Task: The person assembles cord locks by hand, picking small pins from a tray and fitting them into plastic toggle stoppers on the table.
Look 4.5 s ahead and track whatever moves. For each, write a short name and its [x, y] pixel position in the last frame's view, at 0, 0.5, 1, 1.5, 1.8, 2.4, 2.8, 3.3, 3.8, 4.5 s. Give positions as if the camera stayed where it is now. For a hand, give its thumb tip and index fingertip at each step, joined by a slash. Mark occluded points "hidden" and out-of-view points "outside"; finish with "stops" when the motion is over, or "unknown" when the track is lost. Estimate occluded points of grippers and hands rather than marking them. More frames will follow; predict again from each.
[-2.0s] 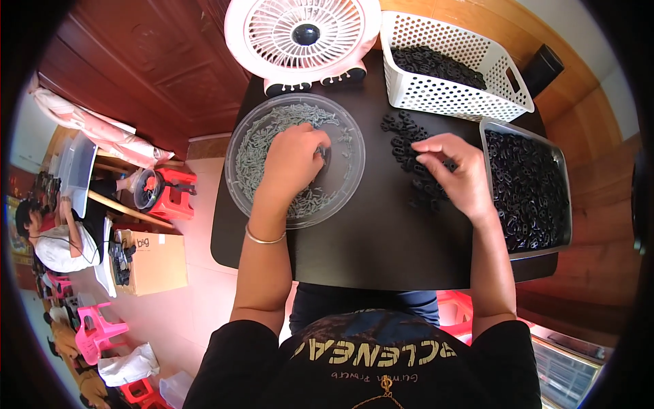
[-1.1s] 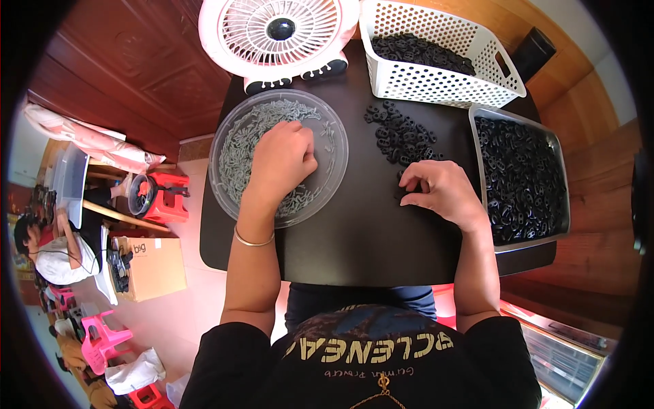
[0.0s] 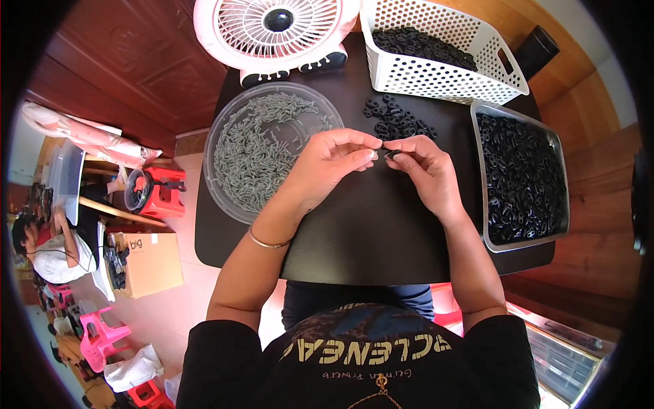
black cord lock plunger: [392, 154] [393, 153] [392, 152] [392, 153] [391, 157] [391, 153] [391, 154] [389, 155] [424, 132] [408, 144]
left hand: [374, 152]/[380, 143] [380, 156]/[378, 143] [383, 157]/[378, 143] [384, 157]/[380, 145] [379, 159]/[379, 147] [382, 154]/[382, 153] [381, 157]/[382, 152] [384, 157]/[385, 151] [404, 189]/[414, 170] [378, 151]/[385, 137]
right hand: [401, 152]/[394, 147] [399, 153]/[400, 147] [400, 152]/[398, 151] [398, 156]/[398, 155] [397, 158]/[400, 155] [396, 155]/[399, 156] [395, 160]/[393, 162] [396, 154]/[397, 155] [431, 128]/[429, 122] [413, 146]/[411, 137]

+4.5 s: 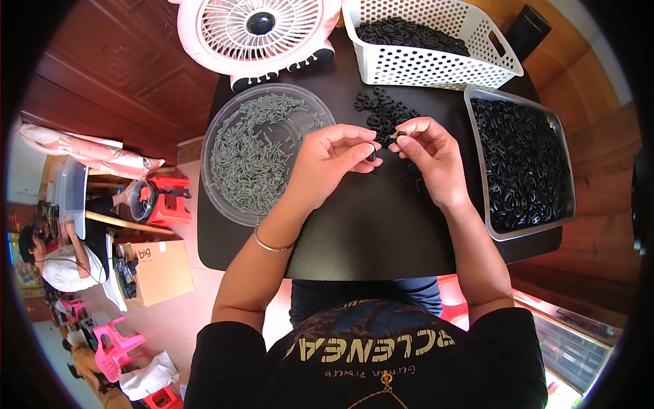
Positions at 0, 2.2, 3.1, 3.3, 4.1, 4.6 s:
black cord lock plunger: [400, 135] [388, 146] [385, 147] [385, 147] [385, 163] [386, 158]
black cord lock housing: [371, 154] [381, 144] [380, 144] [381, 145] [381, 163] [382, 159]
left hand: [369, 145]/[376, 130] [375, 145]/[373, 139] [375, 145]/[375, 140] [373, 143]/[373, 137] [372, 155]/[362, 144] [371, 151]/[361, 139]
right hand: [405, 137]/[402, 127] [394, 149]/[398, 141] [392, 151]/[394, 144] [390, 150]/[389, 132] [380, 173]/[379, 154] [379, 171]/[376, 146]

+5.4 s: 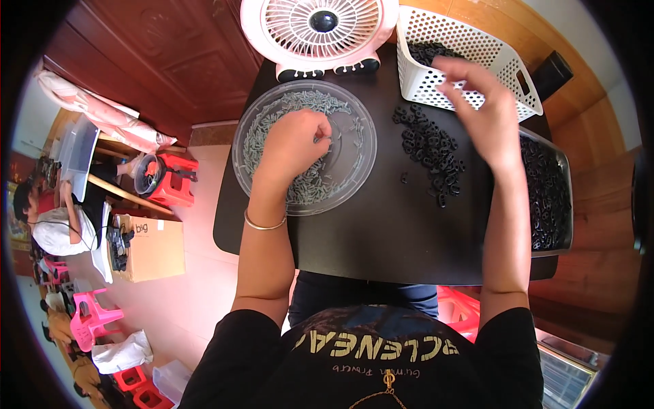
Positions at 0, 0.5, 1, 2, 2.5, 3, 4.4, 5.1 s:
black cord lock plunger: [405, 178] [410, 169] [413, 158] [415, 153] [411, 155] [418, 148] stops
left hand: [329, 135]/[329, 130] [331, 143]/[328, 143] [407, 158]/[407, 153] [407, 157]/[405, 137] [408, 160]/[404, 139] [409, 150]/[409, 154] [409, 150]/[407, 152] [407, 152]/[407, 146]
right hand: [450, 80]/[457, 56] [411, 176]/[411, 161] [423, 155]/[421, 155] [421, 157]/[422, 152] [418, 158]/[420, 155] [424, 152]/[424, 148] stops

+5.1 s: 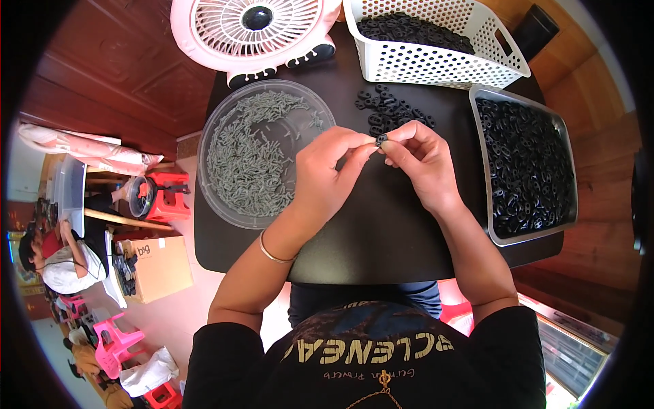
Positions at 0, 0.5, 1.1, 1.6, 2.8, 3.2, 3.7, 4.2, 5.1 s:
black cord lock plunger: [382, 140] [429, 105] [427, 108] [411, 115] [388, 136] stops
black cord lock housing: hidden hidden hidden [375, 150] [377, 136] stops
small gray pin: [377, 141] [422, 107] hidden hidden hidden hidden hidden hidden hidden
left hand: [371, 145]/[369, 139] [407, 178]/[418, 159] [406, 172]/[414, 157] [370, 168]/[379, 157] [376, 144]/[380, 122] [379, 145]/[384, 122] [381, 148]/[385, 126] [380, 146]/[386, 123] [374, 142]/[374, 132]
right hand: [388, 144]/[391, 140] [436, 108]/[428, 97] [433, 109]/[426, 100] [421, 114]/[416, 107] [396, 137]/[397, 129] [395, 142]/[399, 134] stops

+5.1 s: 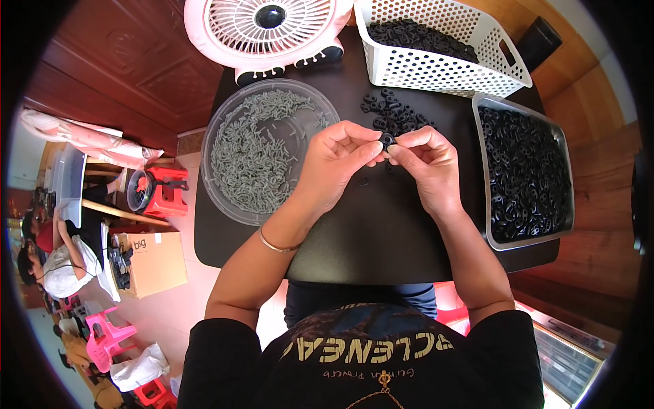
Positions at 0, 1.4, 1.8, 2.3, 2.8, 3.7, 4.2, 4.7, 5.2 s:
black cord lock plunger: [389, 143] [387, 160] [385, 161] [387, 154] [389, 156] [385, 158] [387, 150] [396, 130] [400, 129]
black cord lock housing: [386, 141] [383, 160] [382, 161] [384, 154] [384, 156] [382, 158] [383, 150] [392, 129] [396, 127]
right hand: [397, 146]/[403, 143] [381, 170]/[385, 147] [380, 171]/[386, 150] [381, 165]/[384, 138] [381, 169]/[384, 140] [378, 169]/[384, 143] [380, 163]/[384, 137] [396, 144]/[400, 117] [402, 137]/[403, 119]

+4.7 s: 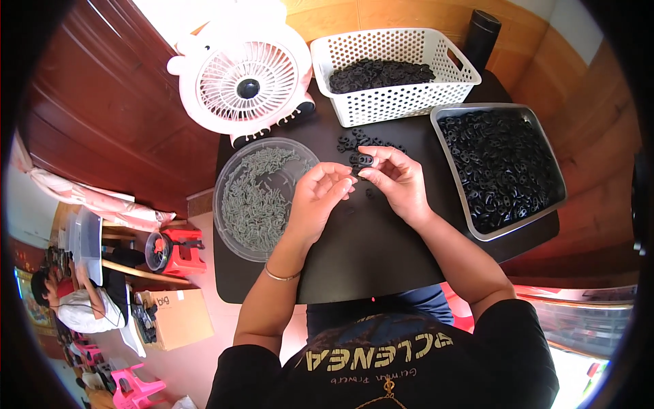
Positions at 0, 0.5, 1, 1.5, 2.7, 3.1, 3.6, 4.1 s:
black cord lock plunger: [365, 161] [368, 158] [371, 43] hidden hidden hidden hidden hidden
black cord lock housing: [361, 161] [364, 158] [368, 43] hidden hidden hidden hidden hidden
left hand: [350, 178]/[351, 170] [349, 176]/[352, 168] outside outside outside outside/[172, 406] [285, 177]/[287, 170] [282, 180]/[279, 175]
right hand: [367, 172]/[365, 149] [371, 165]/[368, 150] [381, 44]/[384, 24] [393, 166]/[394, 146] [354, 149]/[355, 139] [342, 152]/[341, 144] [361, 163]/[357, 158] [370, 160]/[366, 156]

